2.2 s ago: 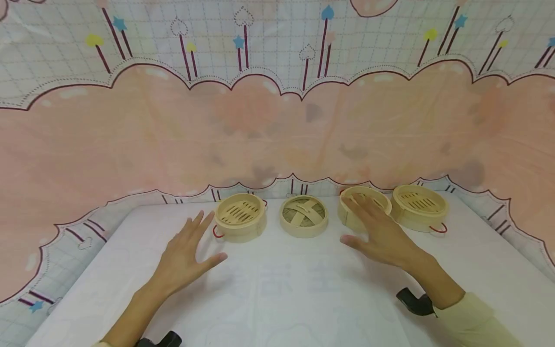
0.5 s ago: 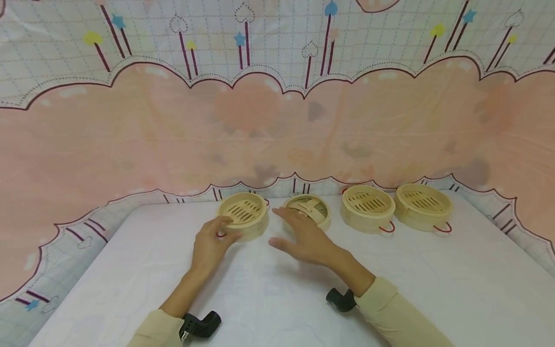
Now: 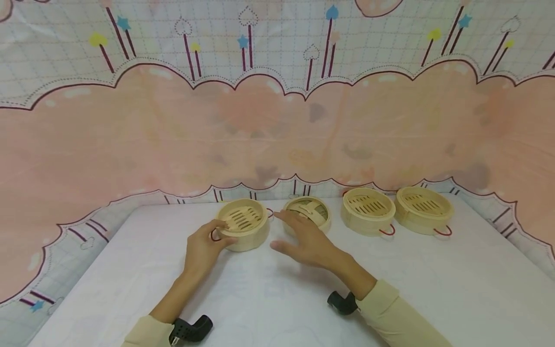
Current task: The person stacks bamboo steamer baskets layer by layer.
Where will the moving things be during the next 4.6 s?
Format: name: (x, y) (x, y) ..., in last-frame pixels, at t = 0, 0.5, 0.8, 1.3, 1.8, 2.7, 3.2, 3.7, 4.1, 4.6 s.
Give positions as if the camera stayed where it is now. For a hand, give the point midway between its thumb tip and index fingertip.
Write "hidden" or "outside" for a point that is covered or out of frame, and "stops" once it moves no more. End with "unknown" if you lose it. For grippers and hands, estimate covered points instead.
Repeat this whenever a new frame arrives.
bamboo steamer basket with red handles: (243, 224) (243, 227) (250, 237) (260, 253) (264, 265) stops
left hand: (226, 233) (221, 238) (226, 248) (233, 262) (236, 272) (233, 272) (235, 269) (234, 266) stops
right hand: (268, 227) (267, 230) (269, 234) (278, 255) (281, 271) (280, 267) (282, 264) (281, 264) (280, 263) (292, 248)

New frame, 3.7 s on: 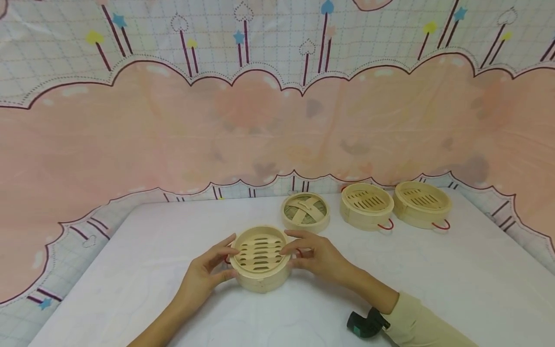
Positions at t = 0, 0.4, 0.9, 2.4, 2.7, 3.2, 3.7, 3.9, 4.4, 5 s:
right hand: (280, 260) (279, 258) (291, 243) (367, 209) (370, 211) (370, 212) (367, 213) (368, 214) (366, 213) (362, 214)

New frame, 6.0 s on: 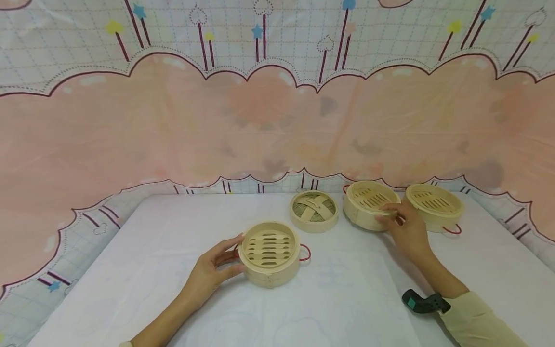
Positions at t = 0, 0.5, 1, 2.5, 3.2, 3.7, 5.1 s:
bamboo steamer basket with red handles: (371, 204) (363, 202) (352, 200) (314, 197) (298, 210) (294, 215) (282, 228)
right hand: (373, 213) (368, 211) (358, 209) (324, 206) (309, 218) (304, 223) (294, 236)

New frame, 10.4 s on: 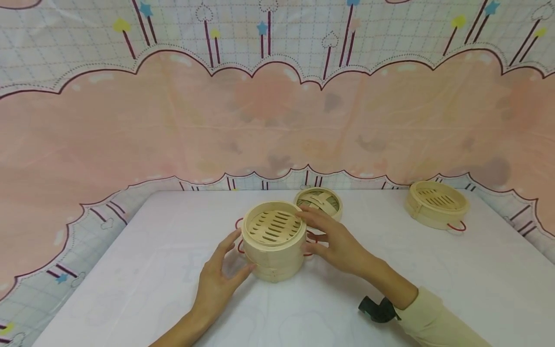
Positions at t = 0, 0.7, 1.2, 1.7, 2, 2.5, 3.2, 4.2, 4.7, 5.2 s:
right hand: (293, 231) (293, 229) (293, 228) (293, 228) (294, 228) (294, 227) (295, 227) (324, 199) (391, 166) (439, 168)

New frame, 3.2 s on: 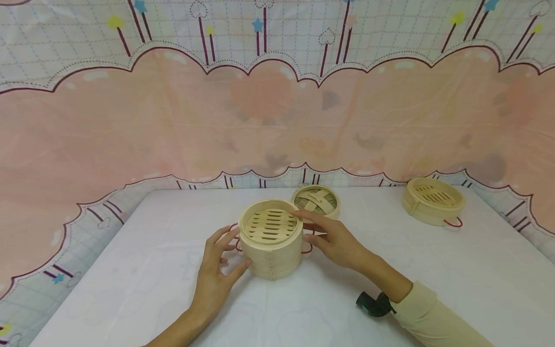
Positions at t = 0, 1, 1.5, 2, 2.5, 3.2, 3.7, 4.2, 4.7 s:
right hand: (293, 226) (322, 198) (389, 165) (436, 166) (455, 186) (437, 200) (433, 207) stops

